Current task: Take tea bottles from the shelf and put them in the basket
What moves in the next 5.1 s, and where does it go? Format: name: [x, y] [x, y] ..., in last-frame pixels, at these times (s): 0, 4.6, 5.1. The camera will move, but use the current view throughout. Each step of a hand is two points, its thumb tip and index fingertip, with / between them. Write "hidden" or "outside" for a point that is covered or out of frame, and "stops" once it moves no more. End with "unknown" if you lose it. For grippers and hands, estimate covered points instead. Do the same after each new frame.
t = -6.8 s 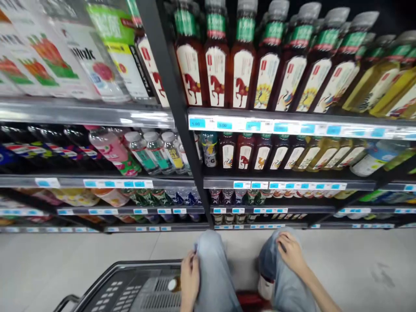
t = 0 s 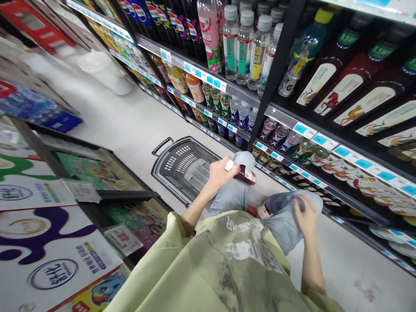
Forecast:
dark tea bottle with white cap: [242, 172] [208, 178] [208, 178]
left hand: [237, 166]/[232, 166] [253, 204]/[259, 188] [255, 205]/[263, 192]
right hand: [293, 200]/[293, 196] [269, 184]/[278, 175] [270, 183]/[271, 179]

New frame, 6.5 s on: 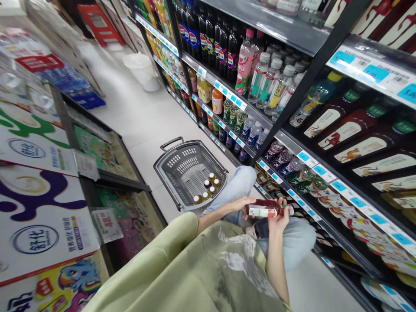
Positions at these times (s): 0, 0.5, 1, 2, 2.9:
dark tea bottle with white cap: [266, 210] [266, 213] [248, 218] hidden [199, 194]
left hand: [258, 201]/[260, 209] [254, 200]/[256, 201] [255, 218]/[251, 212] unknown
right hand: [286, 205]/[283, 201] [278, 205]/[278, 210] [243, 211]/[246, 205] [289, 228]/[288, 228] [287, 226]/[286, 225]

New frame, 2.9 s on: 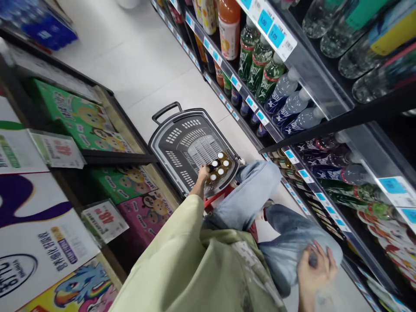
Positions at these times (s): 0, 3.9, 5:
dark tea bottle with white cap: [206, 172] [188, 220] hidden
dark tea bottle with white cap: hidden [288, 282] [188, 177]
left hand: [210, 173]/[208, 167] [267, 243]/[272, 253] [193, 178]/[190, 172]
right hand: [308, 248]/[307, 246] outside/[338, 298] [228, 217]/[224, 211]

